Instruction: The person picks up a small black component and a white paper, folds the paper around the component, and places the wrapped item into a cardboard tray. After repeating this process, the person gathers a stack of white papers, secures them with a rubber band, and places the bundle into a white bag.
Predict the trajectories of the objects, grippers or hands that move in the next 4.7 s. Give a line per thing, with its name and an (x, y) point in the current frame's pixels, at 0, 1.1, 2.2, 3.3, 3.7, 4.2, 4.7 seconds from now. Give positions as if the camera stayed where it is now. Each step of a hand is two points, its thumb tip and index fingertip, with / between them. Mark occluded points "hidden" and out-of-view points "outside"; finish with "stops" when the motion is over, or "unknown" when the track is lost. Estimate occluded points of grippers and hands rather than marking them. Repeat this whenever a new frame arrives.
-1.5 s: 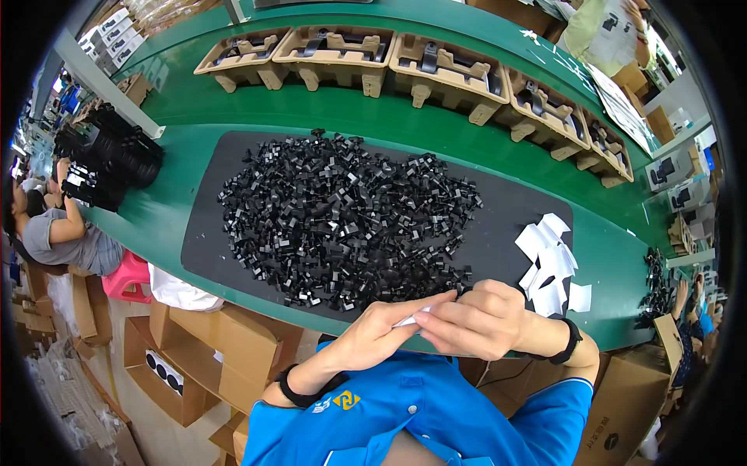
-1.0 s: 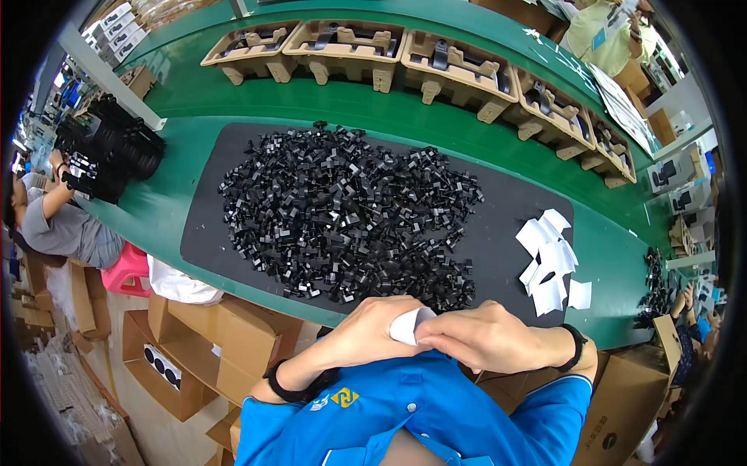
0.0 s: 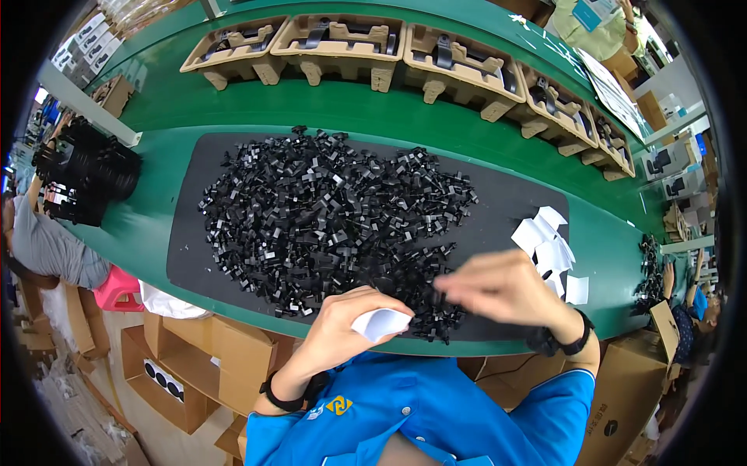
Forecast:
white paper sleeve: (381, 324) (424, 331) (427, 322) (430, 315) (470, 105) hidden hidden
left hand: (398, 331)/(402, 314) (409, 336)/(424, 300) (419, 325)/(430, 301) (420, 300)/(425, 296) (248, 274)/(288, 269) (195, 277)/(223, 263) (114, 280)/(109, 251)
right hand: (460, 296)/(444, 283) (456, 346)/(442, 327) (469, 326)/(455, 311) (443, 310)/(451, 302) (481, 113)/(494, 120) (444, 51)/(447, 55) (434, 68)/(449, 55)

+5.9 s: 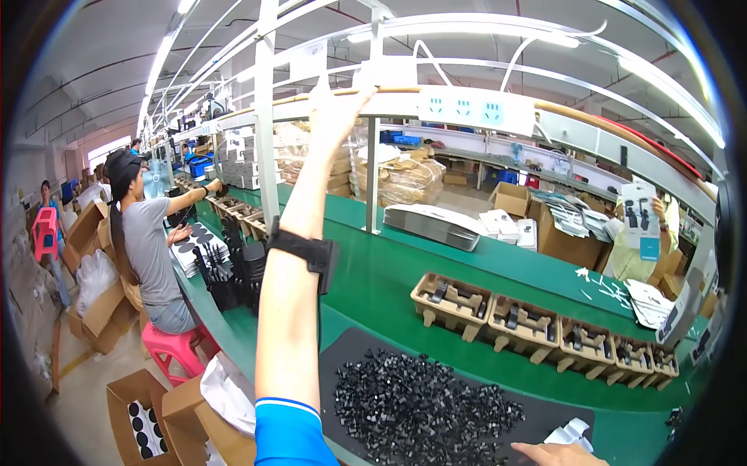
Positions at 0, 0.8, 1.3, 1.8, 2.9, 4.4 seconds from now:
stack of white papers: (388, 73) (388, 69) (291, 62) (306, 320) (316, 338) (312, 333)
left hand: (371, 92)/(315, 76) (395, 75)/(378, 60) (289, 71)/(261, 57) (313, 328)/(291, 306) (314, 357)/(307, 336) (335, 378)/(353, 377)
right hand: outside/(519, 443) (505, 450)/(508, 427) (497, 453)/(498, 434) outside/(460, 464) outside (436, 459)/(445, 438)

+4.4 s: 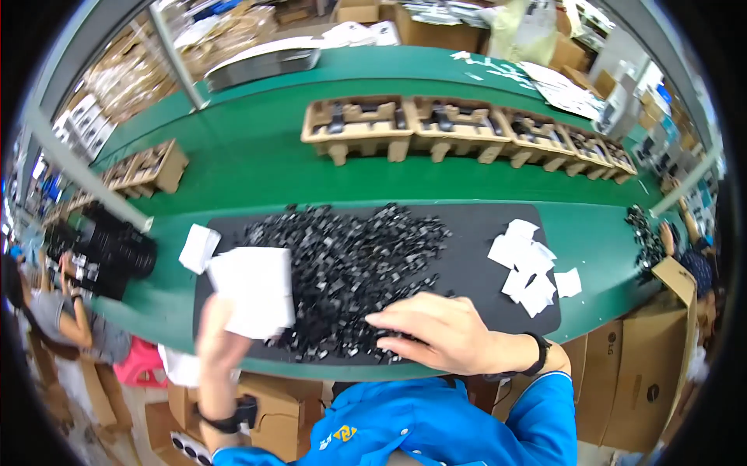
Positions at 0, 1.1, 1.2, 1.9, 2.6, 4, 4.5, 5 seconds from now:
stack of white papers: (253, 291) (204, 307) (195, 306) (178, 302) stops
rubber band: hidden (369, 253) (369, 266) (308, 363) hidden hidden hidden hidden
white bag: (170, 370) (170, 370) (170, 370) (170, 370) (170, 370) (170, 370) (158, 347) (200, 340)
left hand: (222, 298)/(244, 278) (213, 323)/(197, 286) (205, 318)/(193, 290) (314, 380)/(295, 341) (166, 364)/(157, 363) (212, 396)/(209, 394) (204, 368)/(187, 369) (240, 342)/(225, 336)
right hand: (387, 344)/(380, 317) (384, 255)/(390, 252) (384, 263)/(390, 260) (323, 365)/(317, 359) (402, 343)/(389, 339) (335, 421)/(334, 417) (231, 384)/(249, 385) (257, 375)/(266, 383)

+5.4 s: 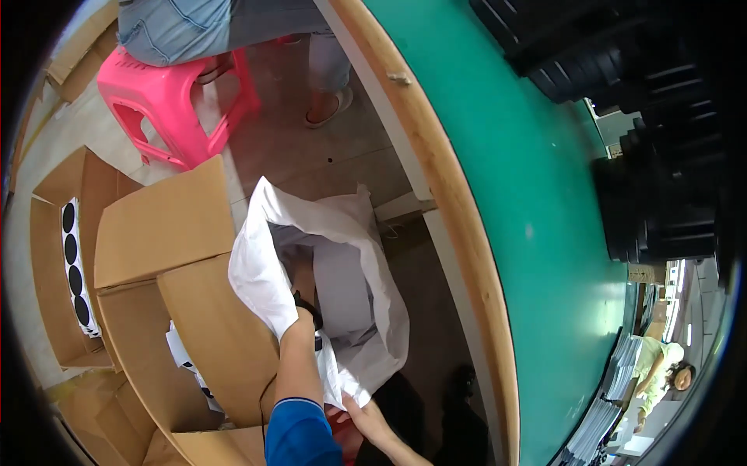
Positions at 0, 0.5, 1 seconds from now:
white bag: (317, 289) (323, 316) (351, 397)
left hand: (318, 262)/(323, 247) (302, 346)/(294, 316) (226, 307)/(228, 300)
right hand: (344, 392)/(335, 388) (350, 381)/(335, 372) (371, 422)/(353, 401)

